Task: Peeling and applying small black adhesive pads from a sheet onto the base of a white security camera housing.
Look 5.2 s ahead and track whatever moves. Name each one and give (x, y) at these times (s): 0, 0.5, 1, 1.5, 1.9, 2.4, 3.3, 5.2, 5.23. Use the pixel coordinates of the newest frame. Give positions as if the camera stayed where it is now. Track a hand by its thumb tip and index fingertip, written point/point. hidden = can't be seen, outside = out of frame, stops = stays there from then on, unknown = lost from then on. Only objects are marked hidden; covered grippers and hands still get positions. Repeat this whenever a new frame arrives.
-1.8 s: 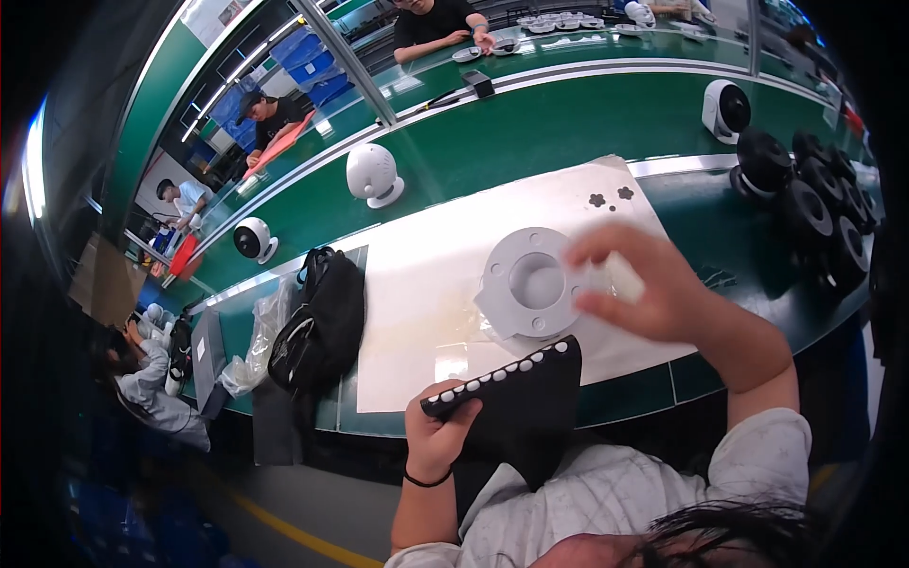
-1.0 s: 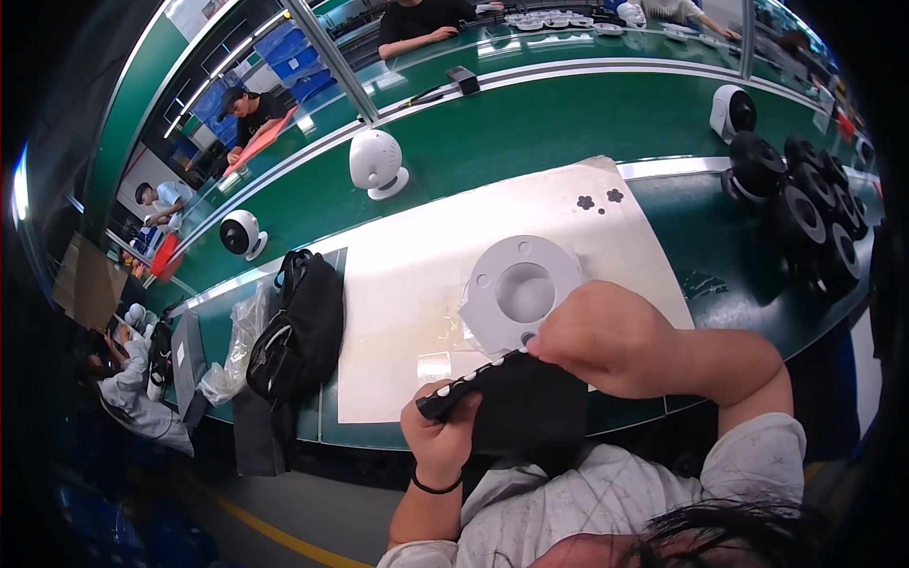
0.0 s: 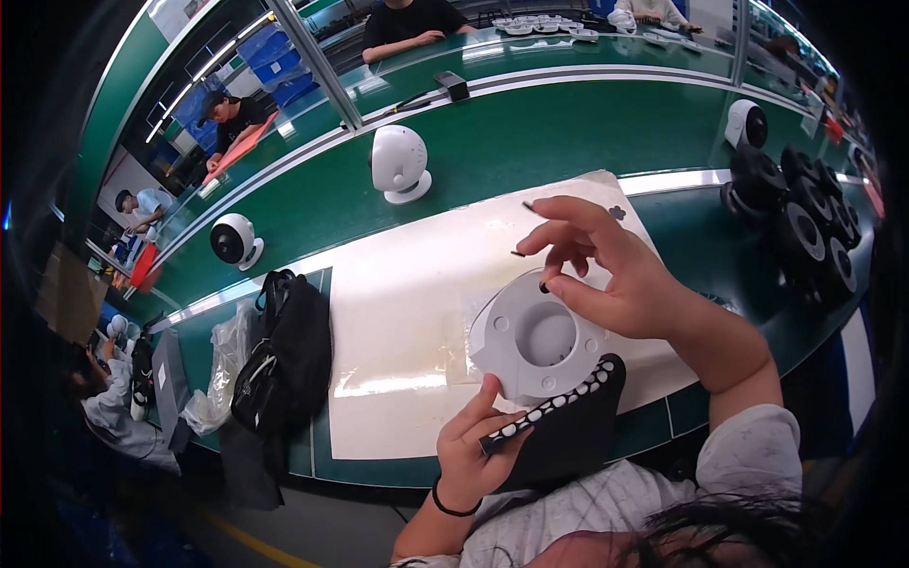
black adhesive pad sheet: (565, 423) (573, 428) (577, 429) (575, 433) (577, 431) (565, 434) (572, 423) (587, 429) (584, 429)
white security camera housing: (537, 335) (541, 337) (529, 345) (518, 346) (529, 349) (535, 337) (546, 332) (520, 123) (518, 124)
left hand: (527, 429)/(511, 418) (531, 434)/(528, 417) (537, 429)/(529, 416) (539, 432)/(534, 416) (538, 431)/(532, 415) (535, 424)/(529, 410) (529, 422)/(515, 422) (543, 450)/(539, 430) (545, 451)/(539, 429)
right hand: (566, 285)/(528, 215) (588, 323)/(563, 278) (536, 329)/(493, 253) (541, 339)/(491, 321) (579, 350)/(554, 315) (570, 390)/(568, 380) (610, 353)/(605, 344) (516, 180)/(517, 171) (517, 181)/(519, 170)

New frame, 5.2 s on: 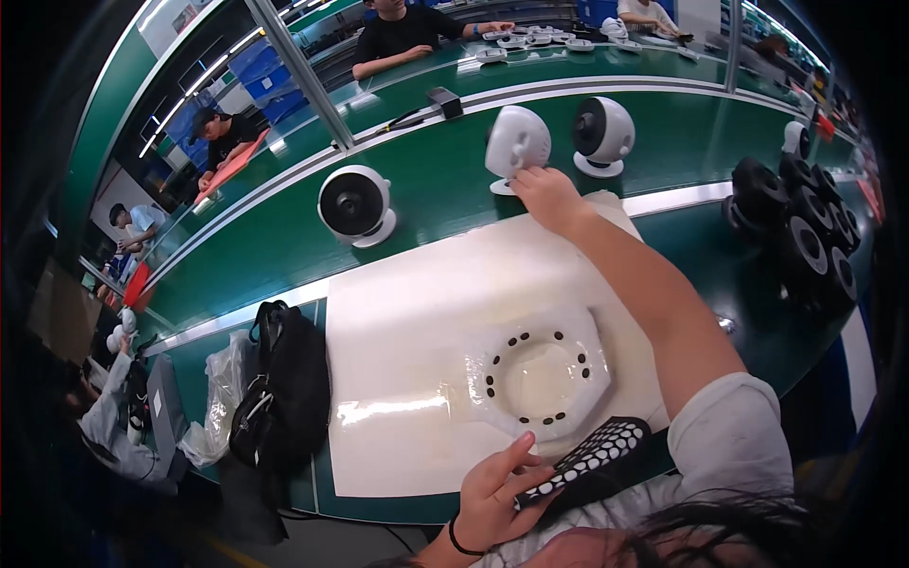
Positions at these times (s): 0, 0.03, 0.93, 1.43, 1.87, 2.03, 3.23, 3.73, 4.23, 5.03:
black adhesive pad sheet: (594, 463) (591, 463) (582, 460) (569, 466) (555, 497) (546, 496) (580, 473) (592, 447) (594, 452) (595, 454)
white security camera housing: (517, 148) (515, 149) (574, 177) stops
white security camera housing: (602, 135) (602, 135) (596, 166) (539, 355) (543, 368) (543, 368) (543, 368) (548, 367) (542, 373) (534, 380)
left hand: (549, 485)/(545, 468) (551, 486)/(545, 468) (541, 476)/(533, 463) (531, 472)/(522, 464) (541, 469)/(530, 468) (537, 466)/(527, 465) (558, 471)/(539, 464) (557, 454)/(532, 450) (558, 467)/(536, 464) (559, 462)/(536, 459)
right hand: (512, 204)/(512, 195) (513, 205)/(514, 193) (612, 151)/(617, 148) (579, 304)/(566, 311) (564, 475)/(543, 473) (568, 491)/(548, 496) (585, 434)/(583, 425) (582, 326)/(560, 311) (614, 378)/(596, 309) (560, 381)/(532, 370)

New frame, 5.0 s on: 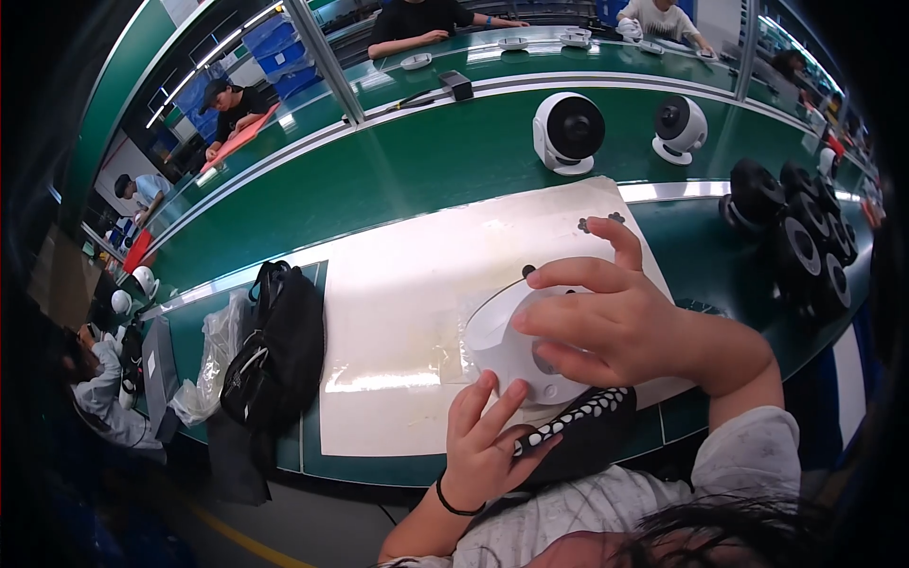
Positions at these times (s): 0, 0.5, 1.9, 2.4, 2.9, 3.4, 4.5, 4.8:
black adhesive pad sheet: (582, 430) (574, 441) (562, 439) (555, 428) (570, 435) (572, 431) stops
white security camera housing: (525, 341) (522, 340) (537, 338) (531, 337) (543, 332) (546, 330) (593, 127) (604, 140)
left hand: (546, 436)/(523, 429) (547, 433)/(523, 431) (544, 429)/(515, 425) (539, 433)/(503, 435) (538, 433)/(503, 432) (541, 428)/(507, 427) (551, 438)/(520, 434) (546, 434)/(530, 418)
right hand: (551, 343)/(523, 326) (560, 361)/(528, 348) (584, 428)/(567, 428) (585, 442)/(568, 458) (608, 370)/(590, 339) (623, 382)/(594, 358) (572, 165)/(573, 158) (569, 186)/(574, 173)

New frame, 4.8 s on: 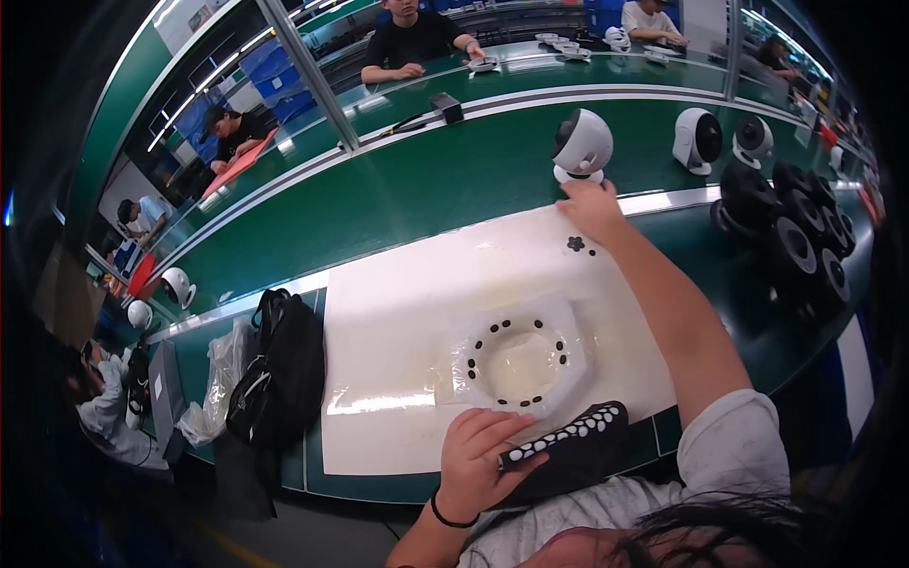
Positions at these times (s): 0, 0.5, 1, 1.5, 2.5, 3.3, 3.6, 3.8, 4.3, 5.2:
black adhesive pad sheet: (571, 447) (554, 449) (548, 444) (551, 440) (546, 438) stops
left hand: (539, 453)/(523, 439) (522, 450)/(505, 434) (531, 454)/(516, 431) (535, 459)/(520, 434) (531, 454)/(514, 428) stops
right hand: (560, 205)/(565, 192) (463, 381)/(457, 402) (473, 380)/(451, 392) (478, 385)/(457, 390) (475, 391)/(465, 389) (473, 386)/(465, 388) (474, 384)/(468, 387) (476, 380)/(469, 386) (477, 387)/(470, 386) (475, 389)/(469, 387)

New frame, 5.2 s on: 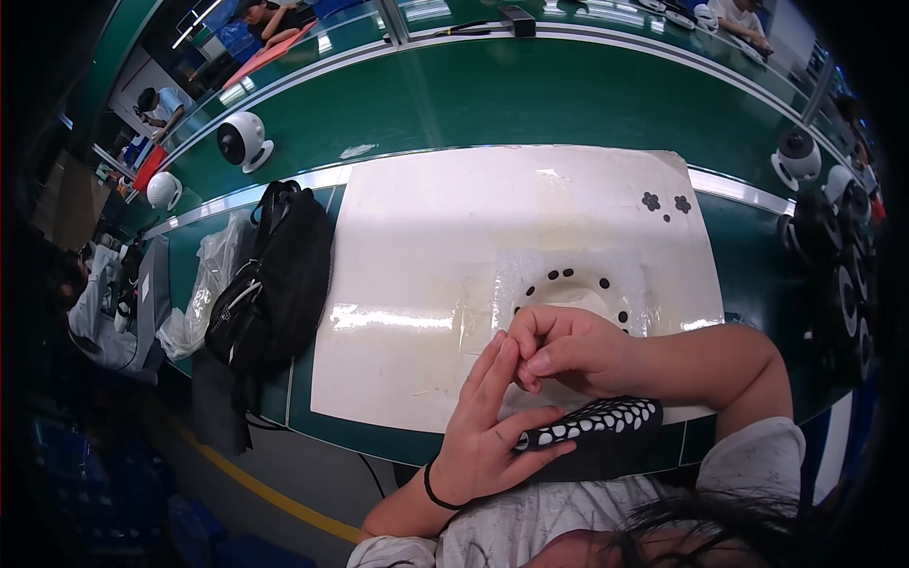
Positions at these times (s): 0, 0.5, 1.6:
right hand: (531, 365)/(524, 360) (530, 350)/(489, 342) (530, 348)/(471, 332)

